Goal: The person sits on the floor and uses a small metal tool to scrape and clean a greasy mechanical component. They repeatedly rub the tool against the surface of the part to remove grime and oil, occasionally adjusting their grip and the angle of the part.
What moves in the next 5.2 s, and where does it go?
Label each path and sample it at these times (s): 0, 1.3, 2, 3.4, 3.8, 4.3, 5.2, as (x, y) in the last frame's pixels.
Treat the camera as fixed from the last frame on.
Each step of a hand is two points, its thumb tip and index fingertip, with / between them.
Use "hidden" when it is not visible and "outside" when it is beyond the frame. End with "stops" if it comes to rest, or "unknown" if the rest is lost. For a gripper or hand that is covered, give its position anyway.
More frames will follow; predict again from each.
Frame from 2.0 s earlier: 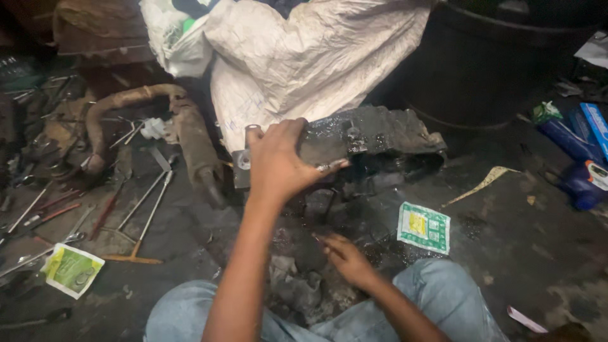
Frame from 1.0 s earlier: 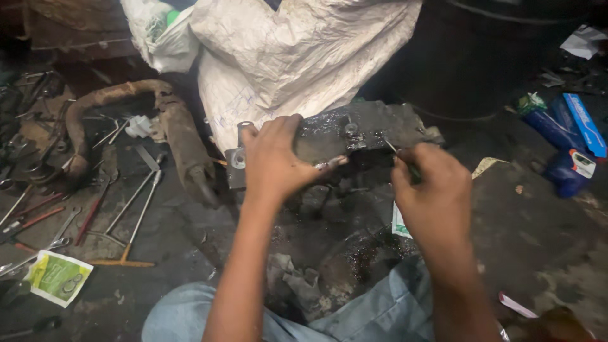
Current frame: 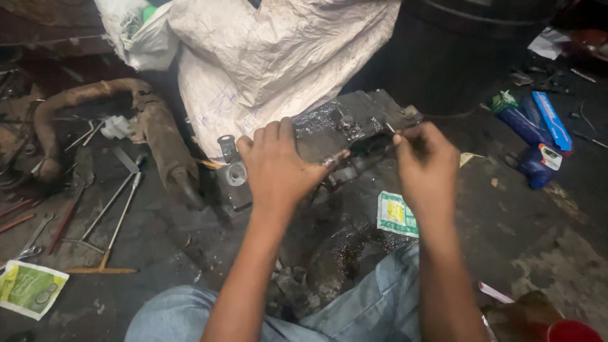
greasy metal engine casing: (329, 141) (356, 151) (354, 151) (265, 117) (291, 118) (313, 124) (322, 119)
small green-handled screwdriver: (396, 135) (415, 149) (378, 162) hidden hidden hidden (359, 215)
left hand: (343, 156)/(288, 126) (374, 170)/(321, 128) (358, 170)/(315, 130) (246, 114)/(203, 120) (280, 117)/(224, 108) (318, 116)/(263, 101) (330, 123)/(272, 95)
right hand: (393, 138)/(395, 138) (415, 152)/(418, 156) (399, 162)/(396, 160) (339, 204)/(335, 196) (343, 205)/(341, 201) (370, 198)/(356, 191) (361, 199)/(352, 199)

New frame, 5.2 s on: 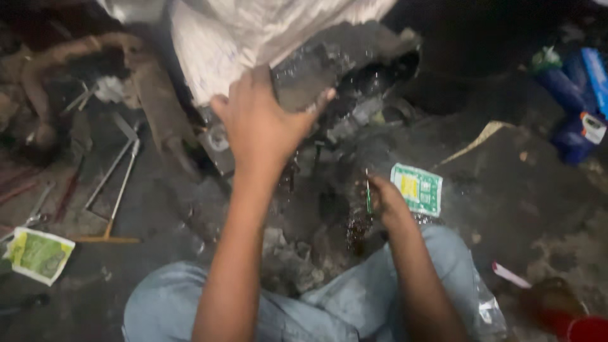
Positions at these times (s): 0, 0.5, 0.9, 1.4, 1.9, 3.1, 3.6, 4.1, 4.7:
greasy metal engine casing: (321, 90) (313, 95) (316, 99) (316, 99) (282, 100) (333, 97) (369, 104) (297, 86) (273, 90)
small green-handled screwdriver: (369, 195) (366, 189) (369, 189) (380, 175) hidden hidden (421, 51) (381, 38) (320, 19)
left hand: (331, 95)/(265, 62) (245, 70)/(227, 51) (213, 76)/(231, 68) (151, 85)/(187, 58) (163, 83)/(196, 64) (303, 133)/(254, 75) (333, 143)/(296, 82) (264, 146)/(210, 80) (236, 144)/(193, 113)
right hand: (372, 177)/(362, 177) (367, 183)/(362, 176) (373, 183)/(372, 176) (382, 173)/(382, 163) (303, 39)/(283, 4) (390, 48)/(381, 21) (421, 57)/(415, 36) unknown

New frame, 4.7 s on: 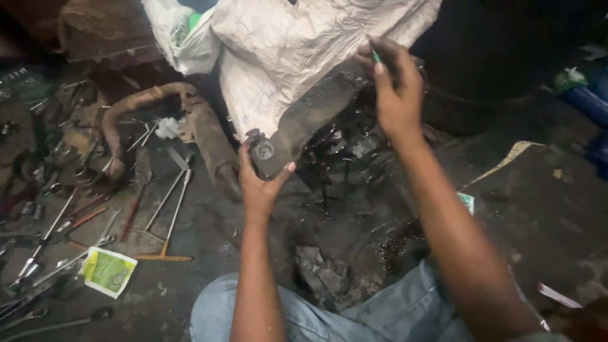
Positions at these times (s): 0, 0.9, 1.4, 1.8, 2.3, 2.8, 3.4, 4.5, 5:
greasy metal engine casing: (328, 116) (335, 113) (333, 115) (331, 113) (329, 113) (327, 111) (318, 109) (358, 154) (367, 161)
small green-handled screwdriver: (375, 56) (373, 122) (322, 177) (303, 169) (300, 165) (304, 165) (375, 98) hidden (317, 76)
left hand: (295, 164)/(259, 138) (297, 171)/(246, 133) (303, 177)/(247, 131) (305, 175)/(248, 130) (304, 174)/(255, 132) (307, 172)/(252, 133) (299, 174)/(252, 129) (306, 191)/(273, 135) (316, 196)/(286, 133)
right hand: (378, 61)/(374, 38) (371, 131)/(369, 112) (316, 179)/(323, 164) (303, 171)/(309, 165) (302, 170)/(308, 165) (313, 175)/(307, 157) (348, 103)/(356, 109) (278, 49)/(303, 76) (289, 55)/(295, 80)

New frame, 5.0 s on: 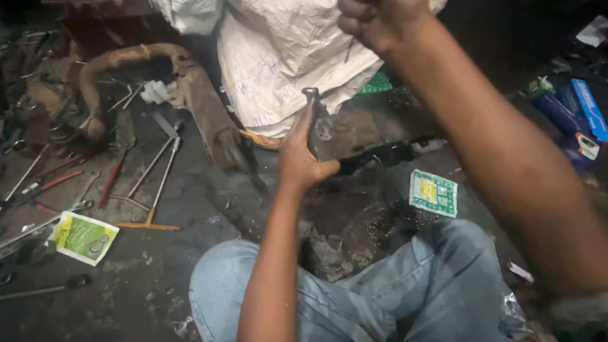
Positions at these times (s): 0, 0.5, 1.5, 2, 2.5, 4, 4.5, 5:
greasy metal engine casing: (389, 128) (393, 130) (394, 129) (411, 105) (391, 121) (385, 117) (383, 113) (407, 92)
small green-handled screwdriver: (352, 40) (347, 81) (339, 86) (335, 88) hidden (377, 54) hidden hidden
left hand: (335, 161)/(312, 96) (338, 158)/(315, 89) (344, 160)/(324, 91) (346, 152)/(324, 86) (343, 154)/(322, 87) (338, 151)/(315, 84) (337, 147)/(313, 82) (337, 140)/(311, 81)
right hand: (328, 14)/(330, 41) (351, 22)/(354, 48) (383, 6)/(374, 34) (358, 42)/(356, 68) (381, 5)/(378, 29) outside/(385, 4) outside/(404, 16) (540, 39)/(541, 39)

